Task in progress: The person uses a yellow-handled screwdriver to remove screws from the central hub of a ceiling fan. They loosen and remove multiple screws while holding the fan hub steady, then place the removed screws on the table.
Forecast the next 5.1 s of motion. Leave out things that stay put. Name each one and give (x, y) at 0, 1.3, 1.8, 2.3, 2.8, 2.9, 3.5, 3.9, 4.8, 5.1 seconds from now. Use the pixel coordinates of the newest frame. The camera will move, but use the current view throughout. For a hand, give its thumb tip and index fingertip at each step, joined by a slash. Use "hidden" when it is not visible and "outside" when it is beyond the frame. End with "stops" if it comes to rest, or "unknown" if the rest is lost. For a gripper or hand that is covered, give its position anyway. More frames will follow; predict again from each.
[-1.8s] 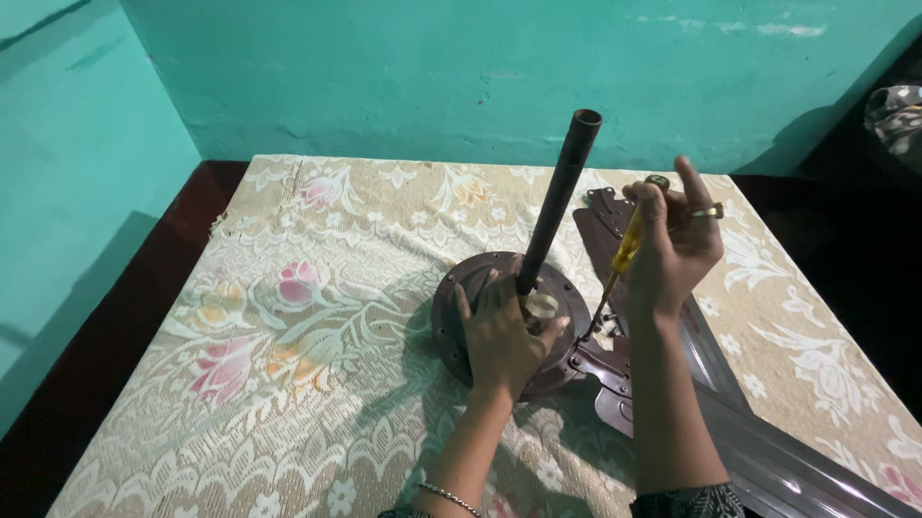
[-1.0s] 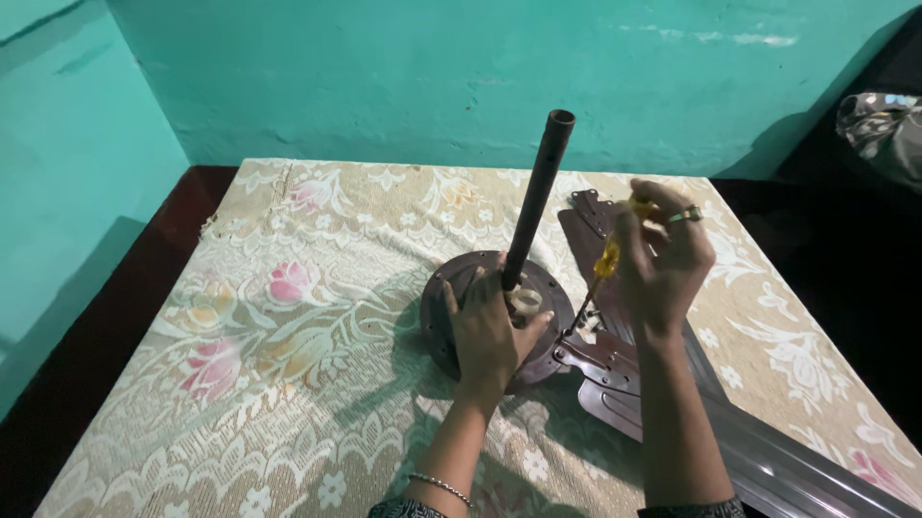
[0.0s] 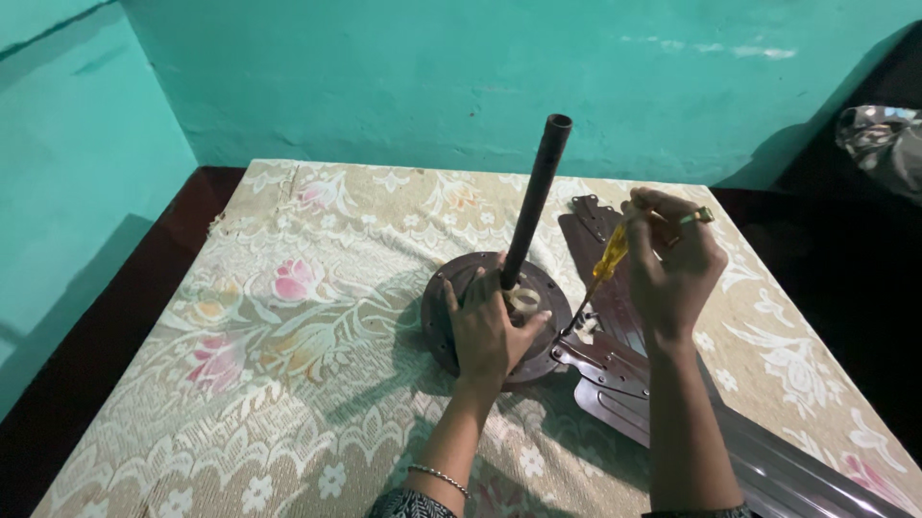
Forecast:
left hand: (548, 317)/(499, 254) (545, 316)/(499, 255) (543, 317)/(498, 257) (544, 316)/(499, 255) (546, 315)/(497, 256) (546, 316)/(497, 255) (545, 315)/(497, 256) (553, 311)/(483, 245) (603, 265)/(605, 238) (605, 258)/(596, 239)
right hand: (631, 208)/(642, 192) (631, 207)/(648, 197) (632, 212)/(658, 204) (636, 213)/(657, 202) (640, 217)/(666, 208) (641, 216)/(665, 208) (633, 216)/(666, 206) (652, 219)/(672, 193) (616, 216)/(644, 187) (609, 217)/(645, 195)

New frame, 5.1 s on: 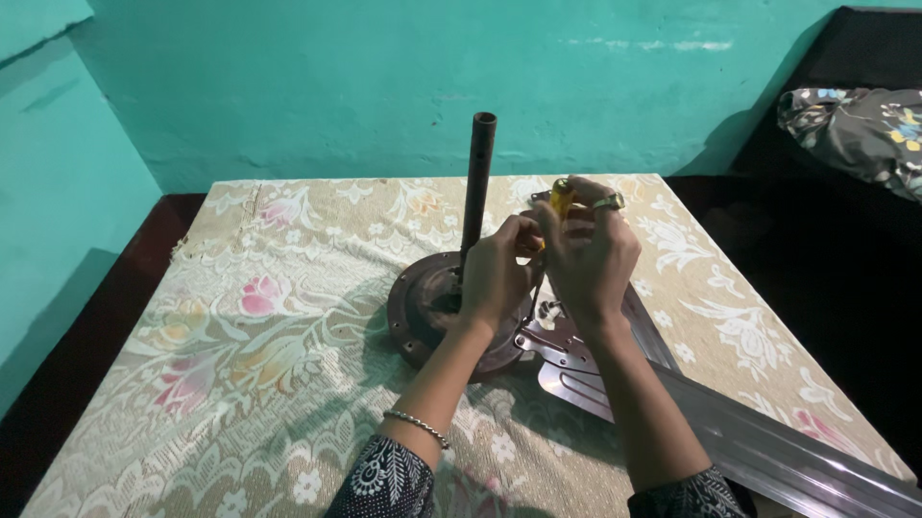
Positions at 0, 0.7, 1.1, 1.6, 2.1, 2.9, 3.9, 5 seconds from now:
left hand: (550, 249)/(540, 232) (547, 247)/(551, 216) (547, 247)/(546, 213) (549, 252)/(535, 235) (551, 247)/(552, 218) (547, 249)/(547, 221) (550, 252)/(539, 228) (554, 266)/(535, 230)
right hand: (544, 209)/(574, 185) (557, 209)/(579, 181) (564, 213)/(580, 181) (537, 224)/(573, 195) (543, 222)/(578, 186) (546, 224)/(584, 182) (532, 227)/(585, 179) (543, 299)/(545, 278)

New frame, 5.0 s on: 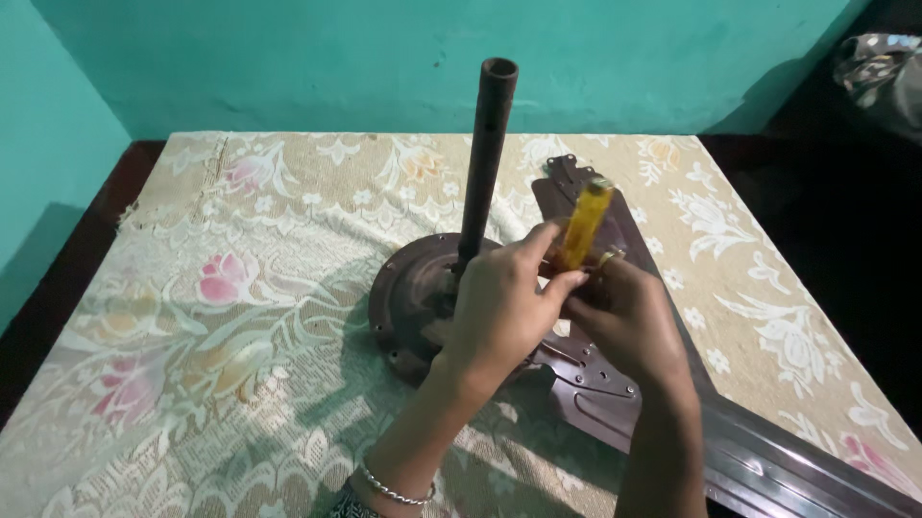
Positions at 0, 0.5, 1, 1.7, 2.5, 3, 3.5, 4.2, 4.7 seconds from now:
left hand: (581, 274)/(558, 224) (569, 258)/(554, 211) (560, 258)/(547, 212) (561, 264)/(544, 219) (562, 253)/(536, 210) (504, 205)/(498, 196) (516, 216)/(417, 140) (554, 285)/(555, 226) (567, 264)/(558, 235)
right hand: (560, 304)/(564, 276) (560, 284)/(559, 254) (554, 286)/(558, 261) (552, 291)/(548, 254) (573, 225)/(607, 172) (583, 220)/(602, 171) (587, 221)/(614, 168) (567, 224)/(587, 168) (570, 222)/(593, 171)

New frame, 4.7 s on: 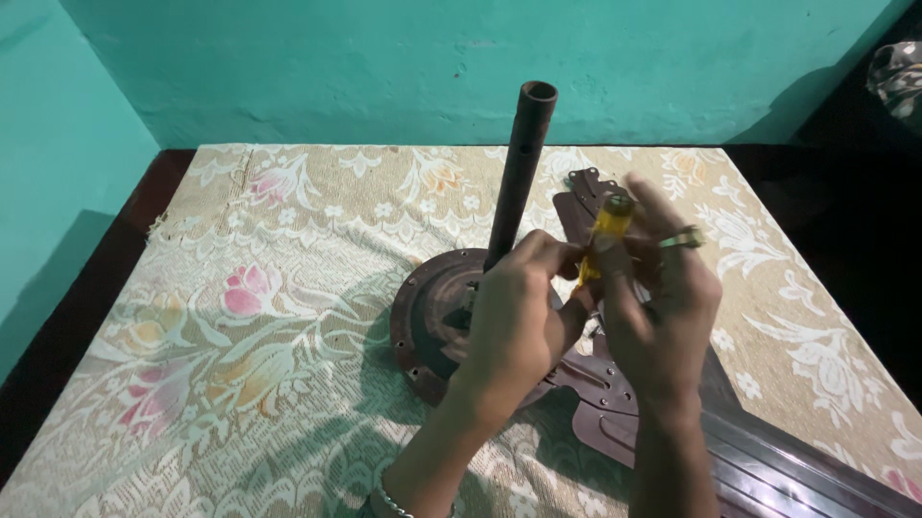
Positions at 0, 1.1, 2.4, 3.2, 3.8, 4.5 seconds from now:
left hand: (598, 285)/(588, 254) (580, 289)/(577, 252) (593, 286)/(596, 242) (588, 287)/(584, 258) (576, 301)/(582, 274) (595, 289)/(587, 260)
right hand: (603, 241)/(628, 190) (577, 256)/(630, 192) (586, 251)/(628, 187) (599, 251)/(624, 180) (571, 265)/(606, 197) (591, 251)/(634, 182)

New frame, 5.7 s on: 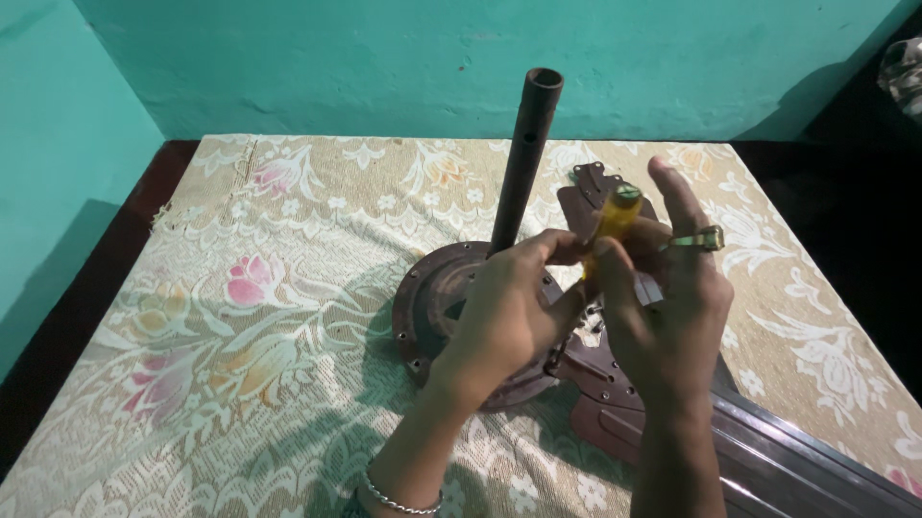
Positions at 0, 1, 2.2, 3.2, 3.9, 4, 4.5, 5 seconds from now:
yellow-handled screwdriver: (596, 265) (594, 262) (607, 269) (583, 259) (551, 243) (557, 243) (571, 258) (575, 268)
left hand: (591, 287)/(584, 243) (594, 287)/(595, 242) (606, 291)/(605, 259) (597, 274)/(583, 251) (575, 251)/(550, 231) (578, 255)/(553, 234) (591, 265)/(569, 236) (599, 269)/(580, 240)
right hand: (606, 243)/(659, 171) (597, 244)/(651, 173) (597, 243)/(654, 180) (633, 252)/(652, 191) (552, 371)/(555, 357) (556, 369)/(556, 361) (578, 303)/(590, 290) (615, 292)/(621, 290)

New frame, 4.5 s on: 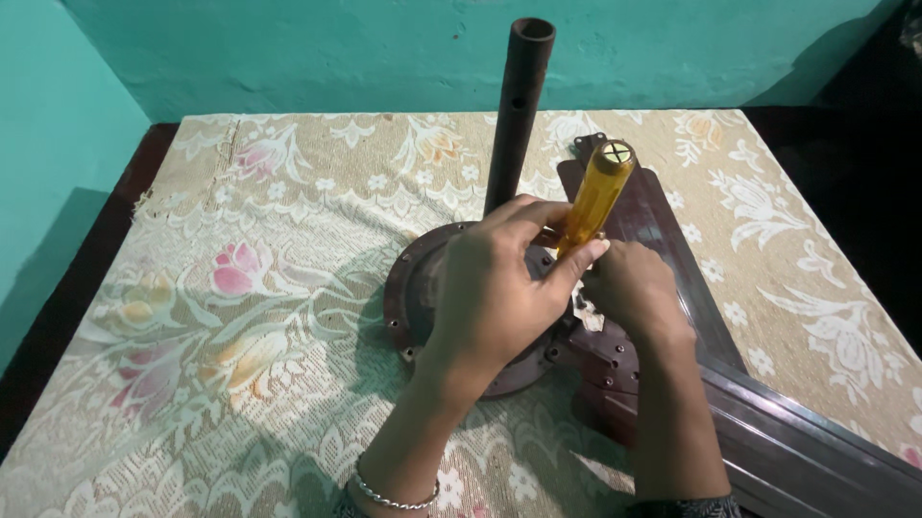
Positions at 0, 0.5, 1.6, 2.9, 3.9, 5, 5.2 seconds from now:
yellow-handled screwdriver: (576, 237) (581, 248) (601, 227) (611, 247) (600, 213) (623, 229) (615, 235)
brown fan hub with downrod: (483, 301) (483, 301) (483, 301) (494, 324) (479, 303) (478, 312) (478, 312)
brown metal fan blade: (775, 448) (775, 448) (738, 306) (702, 340) stops
left hand: (598, 245)/(575, 213) (608, 249)/(587, 217) (614, 230)/(610, 200) (522, 268)/(472, 195) (523, 275)/(492, 263) (606, 232)/(597, 171) (629, 247)/(621, 193)
right hand: (583, 284)/(596, 270) (624, 273)/(630, 270) (736, 181)/(748, 194) (570, 274)/(572, 246) (594, 208)/(584, 219) (601, 251)/(593, 216) (600, 267)/(589, 221)

